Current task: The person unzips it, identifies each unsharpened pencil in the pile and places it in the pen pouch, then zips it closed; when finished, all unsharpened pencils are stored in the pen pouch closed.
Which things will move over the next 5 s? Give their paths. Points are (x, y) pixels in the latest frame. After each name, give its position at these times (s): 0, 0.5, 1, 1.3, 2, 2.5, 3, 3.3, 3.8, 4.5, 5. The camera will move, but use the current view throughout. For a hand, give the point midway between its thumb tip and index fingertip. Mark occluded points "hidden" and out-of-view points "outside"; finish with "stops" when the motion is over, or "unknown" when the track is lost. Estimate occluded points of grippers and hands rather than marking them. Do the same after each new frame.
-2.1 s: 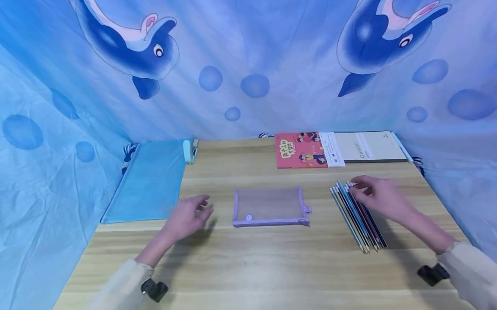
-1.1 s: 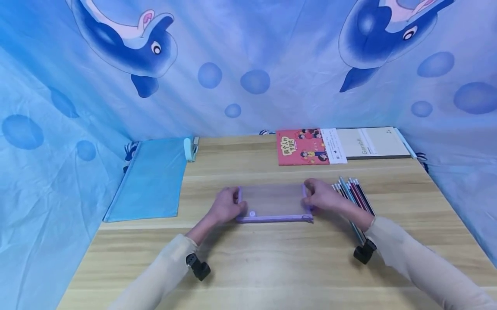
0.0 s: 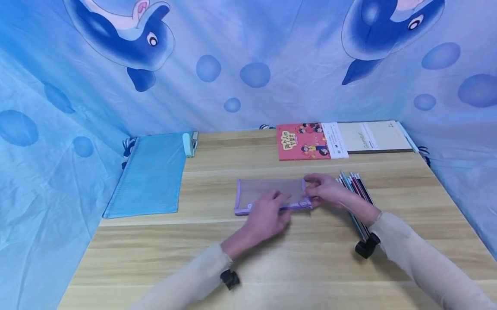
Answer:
left hand: (285, 203) (309, 207) (305, 209) (305, 211) (299, 203) (294, 210) (265, 212) (244, 214) (233, 219) (240, 209) (275, 206)

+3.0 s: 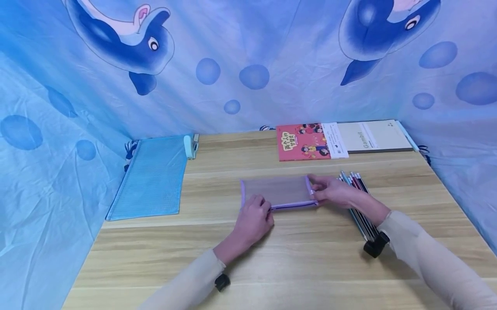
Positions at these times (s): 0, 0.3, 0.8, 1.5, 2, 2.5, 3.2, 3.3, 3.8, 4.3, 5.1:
purple mesh pen pouch: (277, 193) (278, 193) (277, 194) (277, 193) (274, 193) (271, 197) (271, 202) stops
left hand: (266, 213) (245, 214) (234, 220) (241, 209) (276, 207) (274, 202) (273, 197) stops
right hand: (306, 187) (308, 186) (308, 186) (306, 184) (301, 185) (315, 179) (343, 194) (342, 195) (343, 194) (340, 195) (337, 181)

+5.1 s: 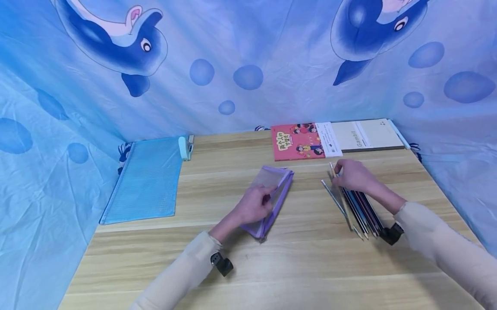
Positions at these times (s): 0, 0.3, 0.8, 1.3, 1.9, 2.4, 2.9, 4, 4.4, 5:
purple mesh pen pouch: (268, 201) (268, 200) (268, 199) (268, 198) (269, 196) (263, 191) (265, 193) stops
gold pencil: (341, 196) (322, 194) (291, 190) (280, 191) hidden hidden hidden hidden hidden hidden
left hand: (269, 196) (269, 194) (270, 191) (271, 190) (269, 187) (259, 177) (262, 180) (264, 183) stops
right hand: (332, 180) (321, 176) (297, 173) (285, 179) (278, 182) (317, 171) (342, 184) (344, 194) (342, 194) (340, 188)

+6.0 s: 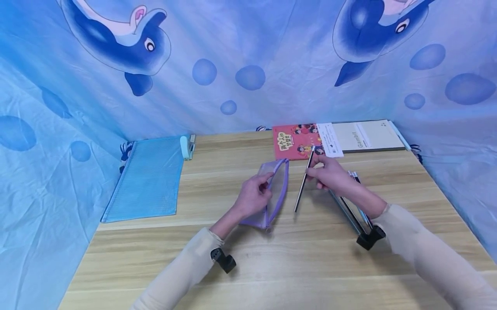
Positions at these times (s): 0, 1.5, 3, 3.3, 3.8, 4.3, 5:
red pencil: hidden (363, 204) (363, 204) (363, 204) (363, 204) (362, 203) (347, 192)
right hand: (306, 171) (278, 185) (353, 194) (353, 193) (354, 192) (351, 192) (344, 179)

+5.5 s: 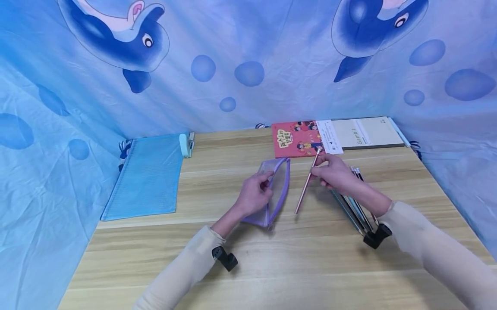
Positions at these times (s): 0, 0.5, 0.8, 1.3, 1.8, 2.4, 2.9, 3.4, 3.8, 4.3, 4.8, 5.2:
red pencil: (308, 181) (284, 183) (280, 186) (274, 187) hidden hidden hidden hidden hidden hidden hidden hidden
black striped pencil: (369, 198) (369, 198) (369, 198) (369, 198) (369, 198) (369, 198) (369, 198) (369, 198) (369, 198) (368, 197) (360, 191) (327, 186)
right hand: (311, 170) (288, 172) (283, 176) (278, 179) (300, 173) (348, 178) (362, 186) (364, 188) (363, 187) (360, 187) (352, 178) (326, 170)

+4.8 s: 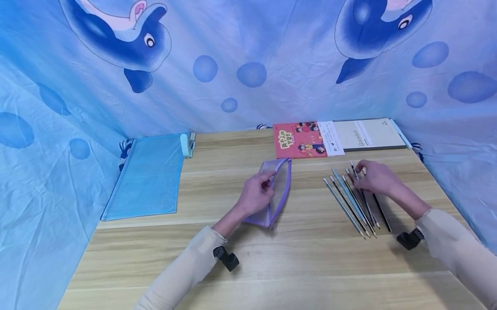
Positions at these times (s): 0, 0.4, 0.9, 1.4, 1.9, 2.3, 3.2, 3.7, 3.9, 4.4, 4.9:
black striped pencil: (363, 193) (330, 188) (296, 179) (283, 186) (276, 189) (274, 188) hidden hidden hidden hidden hidden
black striped pencil: (377, 201) (377, 201) (377, 201) (377, 201) (377, 201) (377, 201) (377, 201) (377, 200) (377, 200) (375, 199) (359, 194)
right hand: (354, 179) (327, 171) (300, 165) (285, 176) (283, 179) (313, 171) (369, 178) (367, 184) (367, 184) (365, 183) (352, 174)

